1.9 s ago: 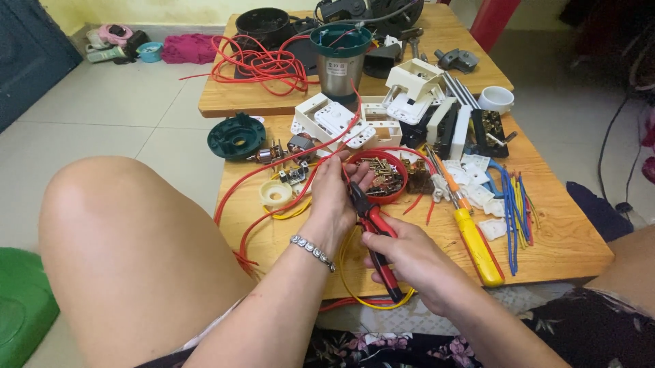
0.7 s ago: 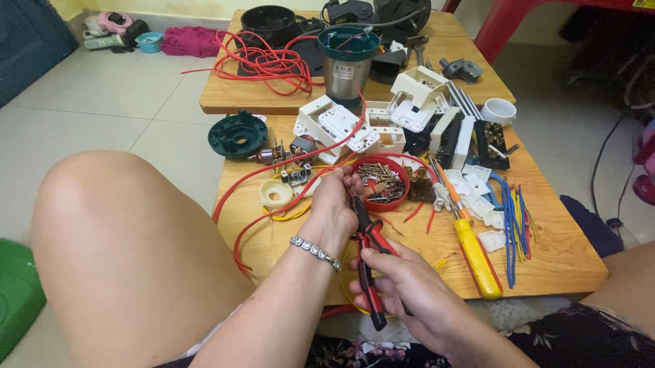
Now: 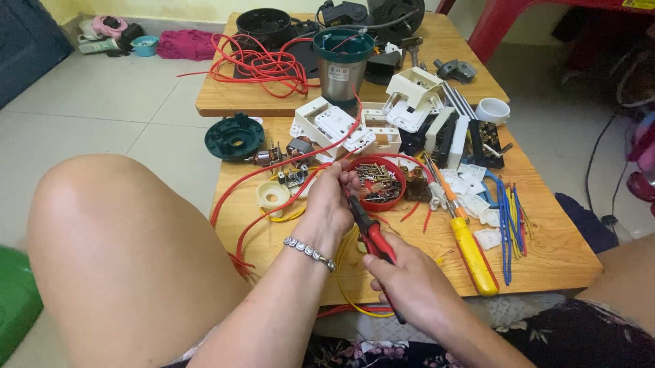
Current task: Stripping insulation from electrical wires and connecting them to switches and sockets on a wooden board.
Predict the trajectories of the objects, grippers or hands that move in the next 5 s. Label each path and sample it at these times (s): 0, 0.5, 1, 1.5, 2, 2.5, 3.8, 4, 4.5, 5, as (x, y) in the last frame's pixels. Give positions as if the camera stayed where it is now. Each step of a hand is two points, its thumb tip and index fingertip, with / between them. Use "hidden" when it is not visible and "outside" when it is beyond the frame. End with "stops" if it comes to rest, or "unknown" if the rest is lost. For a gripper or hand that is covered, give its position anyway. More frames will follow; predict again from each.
red and black pliers: (374, 240) (429, 228) (447, 215) (412, 205) (398, 205) (390, 202) (385, 200) (385, 198) (442, 201) (396, 208)
red twin wire with stripped ends: (276, 210) (280, 223) (272, 226) (272, 238) (276, 238) (275, 240) (285, 240) (286, 239) (313, 248) (286, 240)
left hand: (335, 165)/(345, 161) (370, 172)/(379, 155) (373, 171)/(375, 168) (369, 163)/(377, 165) (372, 164)/(376, 170) (368, 169)/(372, 174) (370, 171)/(373, 185) (370, 171)/(373, 185) (427, 217)/(430, 227) (363, 171)/(373, 189)
right hand: (371, 260)/(365, 255) (425, 245)/(420, 219) (448, 223)/(436, 223) (403, 213)/(412, 197) (383, 218)/(391, 202) (381, 216)/(384, 205) (370, 216)/(381, 209) (370, 216)/(378, 210) (438, 192)/(438, 188) (384, 227)/(384, 211)

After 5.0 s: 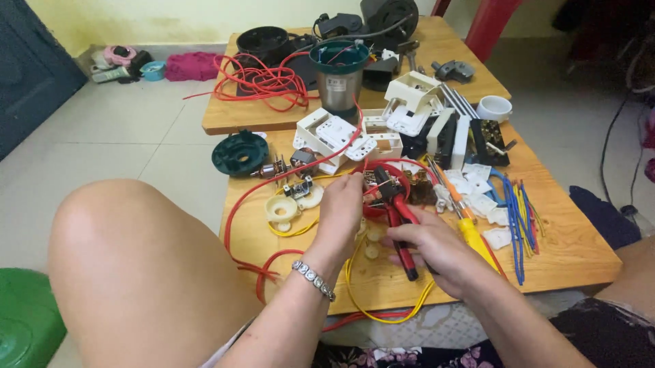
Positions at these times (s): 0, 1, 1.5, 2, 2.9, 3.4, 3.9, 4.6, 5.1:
red and black pliers: (397, 213) (383, 213) (473, 152) (417, 194) (392, 210) (381, 210) (382, 211) (411, 201) (383, 210)
left hand: (361, 179)/(372, 196) (362, 182)/(371, 201) (365, 165)/(372, 182) (375, 190)/(385, 197) (351, 176)/(366, 182) (357, 177)/(367, 192) (363, 180)/(376, 196) (381, 189)/(391, 206) (358, 182)/(370, 194)
right hand: (386, 233)/(385, 216) (380, 235)/(379, 215) (452, 162)/(468, 154) (410, 214)/(414, 198) (389, 232)/(382, 212) (375, 232)/(368, 213) (376, 233)/(370, 213) (402, 220)/(403, 199) (375, 230)/(374, 208)

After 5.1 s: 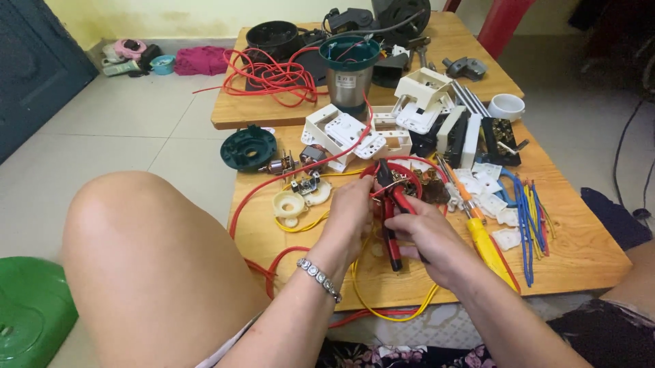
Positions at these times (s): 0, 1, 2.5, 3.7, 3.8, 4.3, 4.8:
red and black pliers: (393, 206) (389, 205) (433, 189) (409, 241) (410, 248) (398, 249) (394, 251)
red twin wire with stripped ends: (294, 248) (306, 252) (315, 242) (297, 220) stops
left hand: (369, 179)/(381, 191) (375, 186)/(387, 203) (417, 187)/(414, 217) (349, 172)/(360, 172) (348, 170)/(358, 168) (348, 168)/(364, 167) (353, 170)/(370, 172)
right hand: (385, 226)/(384, 205) (385, 222)/(371, 204) (424, 203)/(422, 188) (410, 264)/(397, 253) (411, 271)/(397, 260) (402, 274)/(390, 251) (397, 272)/(386, 263)

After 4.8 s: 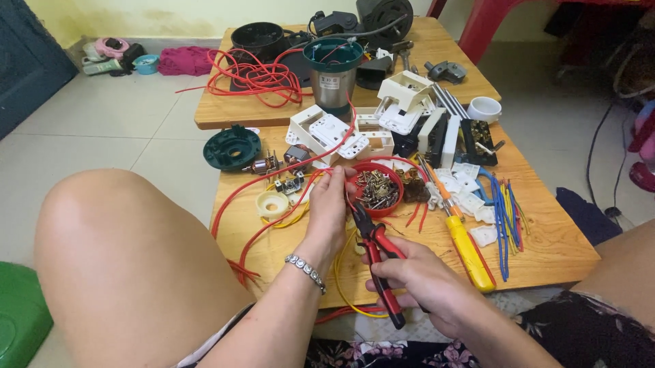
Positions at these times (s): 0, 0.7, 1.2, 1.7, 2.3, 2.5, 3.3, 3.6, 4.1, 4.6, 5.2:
red and black pliers: (376, 248) (367, 245) (367, 247) (368, 244) (364, 248) (364, 248) (359, 248) (362, 242) (369, 244) (366, 245) (352, 262)
red twin wire with stripped ends: (278, 220) (279, 219) (278, 221) (280, 219) (276, 217) (276, 217) (276, 217) (276, 215) (275, 210) (270, 210) (294, 176)
left hand: (337, 169)/(353, 171) (331, 171)/(346, 173) (330, 171)/(345, 170) (333, 169)/(350, 168) (323, 173)/(336, 174) (326, 171)/(339, 171) (319, 161)/(336, 160) (318, 162)/(334, 158) (324, 163)/(342, 163) (316, 162)/(337, 159) (292, 168)/(301, 164)
right hand: (378, 268)/(368, 260) (371, 267)/(362, 249) (373, 265)/(363, 259) (372, 266)/(358, 256) (369, 270)/(356, 257) (372, 271)/(358, 265) (363, 271)/(352, 265) (365, 266)/(352, 257) (376, 270)/(357, 247) (370, 266)/(358, 259) (360, 298)/(343, 288)

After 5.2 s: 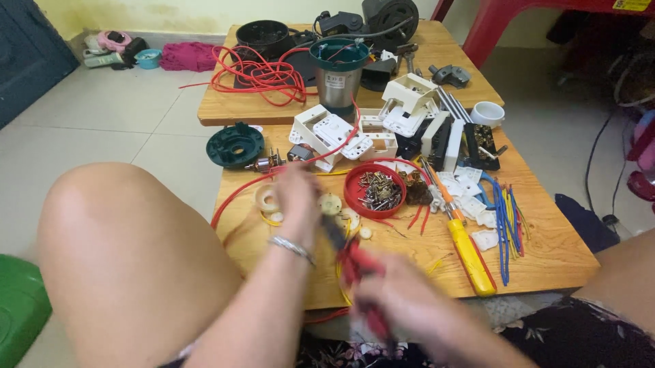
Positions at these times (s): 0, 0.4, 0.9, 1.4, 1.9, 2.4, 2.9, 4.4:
red and black pliers: (354, 261) (374, 254) (388, 220) (409, 204) (403, 206) (391, 208) (388, 202) (386, 204)
red twin wire with stripped ends: (297, 174) (271, 204) (289, 217) (299, 226) (289, 236) (287, 242) (288, 244) (296, 242)
left hand: (294, 166)/(304, 162) (313, 152)/(324, 149) (354, 163)/(351, 156) (391, 174)/(386, 194) (381, 167)/(382, 174) (366, 170)/(371, 173) (369, 170)/(374, 177) (375, 175)/(381, 191)
right hand: (361, 296)/(344, 286) (374, 275)/(359, 265) (382, 234)/(375, 226) (400, 215)/(408, 199) (395, 221)/(401, 202) (381, 220)/(386, 209) (377, 215)/(388, 195) (383, 221)/(390, 197)

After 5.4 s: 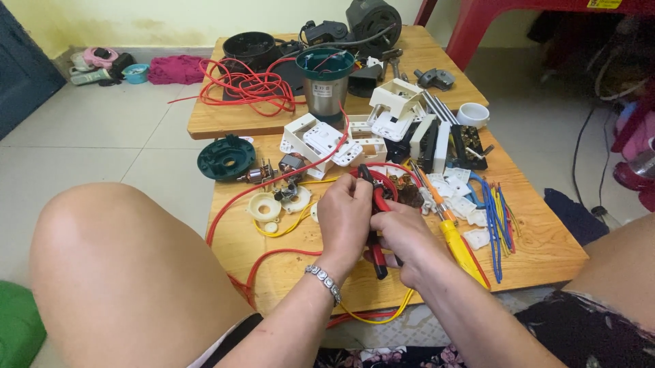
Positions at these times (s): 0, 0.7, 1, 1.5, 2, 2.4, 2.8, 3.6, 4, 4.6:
red and black pliers: (377, 210) (378, 212) (377, 211) (379, 213) (381, 213) (405, 200) (462, 201) (436, 193) (419, 192) (407, 199)
red twin wire with stripped ends: (289, 249) (291, 250) (293, 250) (292, 248) (293, 247) (306, 244) (292, 243) (289, 245) stops
left hand: (362, 184)/(368, 199) (364, 184)/(366, 199) (365, 185)/(368, 198) (366, 187)/(369, 200) (366, 189)/(367, 202) (392, 191)/(391, 207) (358, 161)/(366, 184) (358, 164)/(364, 184) (359, 167)/(365, 187) (377, 184)/(371, 181)
right hand: (372, 231)/(373, 205) (375, 234)/(372, 208) (374, 234)/(374, 208) (375, 236)/(376, 210) (375, 239)/(377, 211) (388, 201)/(387, 195) (453, 211)/(458, 198) (427, 214)/(428, 176) (419, 211)/(419, 173) (404, 221)/(403, 198)

